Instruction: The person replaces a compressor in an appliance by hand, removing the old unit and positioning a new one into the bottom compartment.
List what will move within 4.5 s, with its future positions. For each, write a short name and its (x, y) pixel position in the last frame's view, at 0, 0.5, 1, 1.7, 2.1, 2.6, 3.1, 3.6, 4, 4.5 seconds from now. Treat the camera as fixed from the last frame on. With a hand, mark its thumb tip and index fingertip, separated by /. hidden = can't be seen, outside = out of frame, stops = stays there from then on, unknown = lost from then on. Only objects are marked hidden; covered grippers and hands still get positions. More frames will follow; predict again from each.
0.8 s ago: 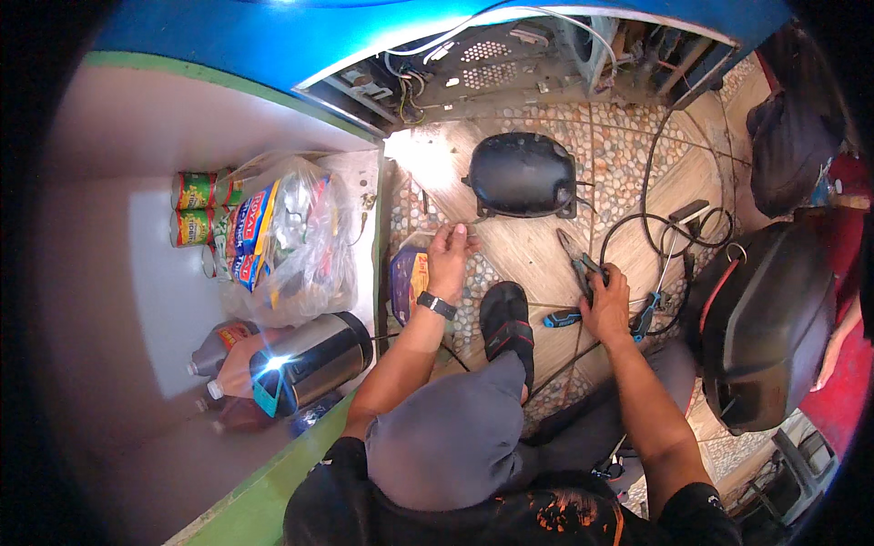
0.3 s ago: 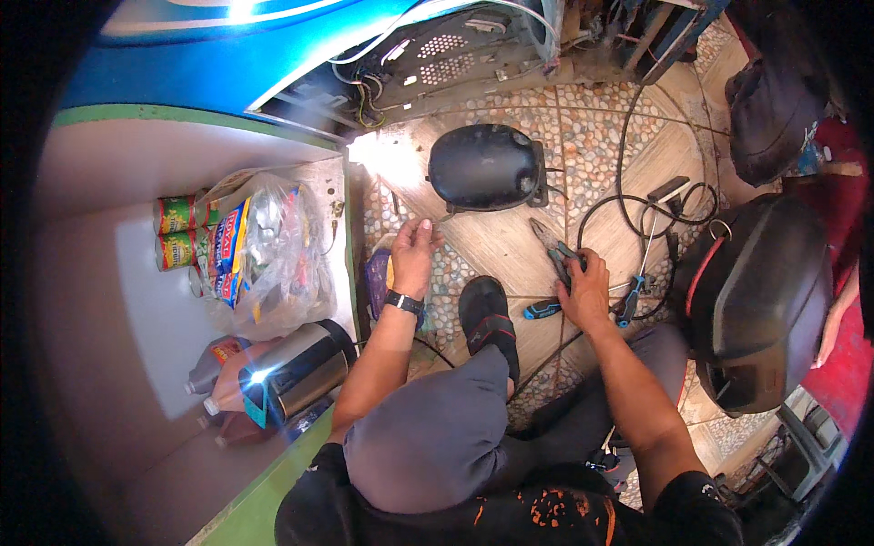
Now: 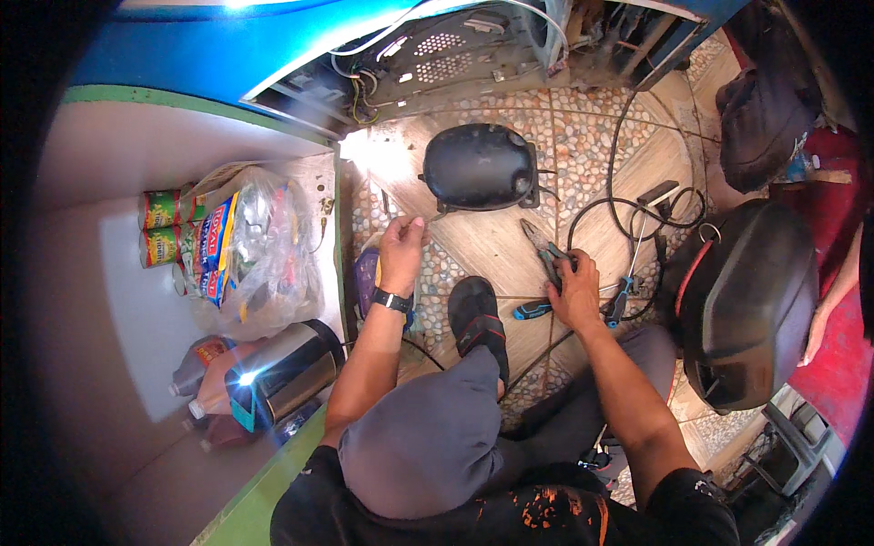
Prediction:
green-handled pliers: (548, 253) (549, 253) (551, 259) (553, 260) (547, 256) (540, 254) (527, 238) (527, 231) (532, 228) (534, 221)
left hand: (419, 219)/(421, 220) (422, 219)/(414, 215) (451, 204)/(441, 182) (509, 204)/(487, 131) (503, 205)/(485, 131) (480, 215)/(483, 129) (478, 211)/(479, 129) (500, 247)/(494, 219) (555, 243)/(534, 244) (546, 236)/(518, 221)
right hand: (551, 285)/(560, 263) (554, 286)/(563, 262) (560, 285)/(570, 267) (560, 287)/(567, 266) (542, 287)/(539, 275) (536, 294)/(529, 268) (513, 276)/(514, 243) (506, 261)/(516, 235) (518, 254)/(535, 243) (499, 267)/(499, 251)

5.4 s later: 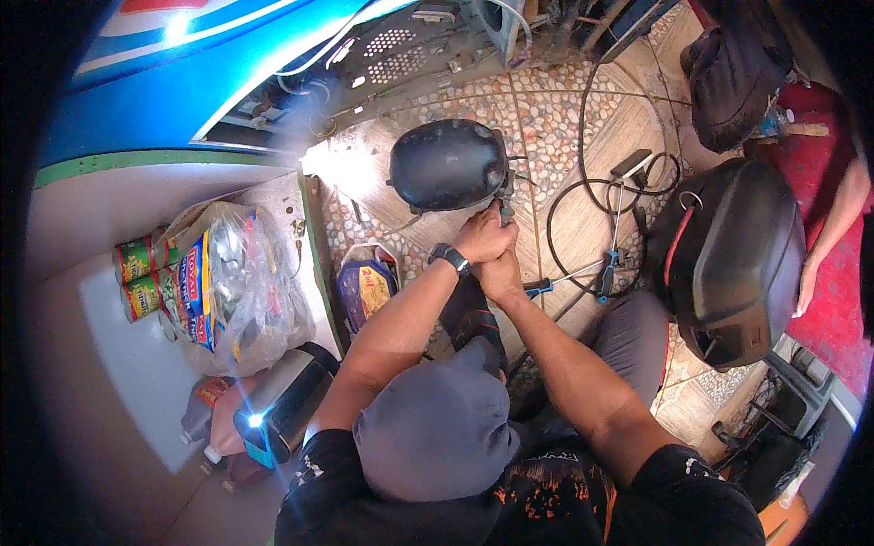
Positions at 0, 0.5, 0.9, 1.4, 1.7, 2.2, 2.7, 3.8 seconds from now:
green-handled pliers: (505, 209) (504, 210) (518, 228) (519, 205) (521, 206) (555, 225) (548, 214) (539, 255)
left hand: (515, 222)/(496, 203) (514, 222)/(503, 206) (536, 241)/(513, 231) (533, 211)/(511, 195) (535, 212)/(515, 198) (465, 217)/(441, 153) (445, 205)/(433, 131) (468, 197)/(452, 127)
right hand: (480, 246)/(494, 230) (476, 242)/(500, 218) (509, 279)/(515, 255) (517, 252)/(511, 225) (520, 249)/(517, 217) (551, 266)/(543, 232) (550, 252)/(539, 217) (607, 262)/(615, 235)

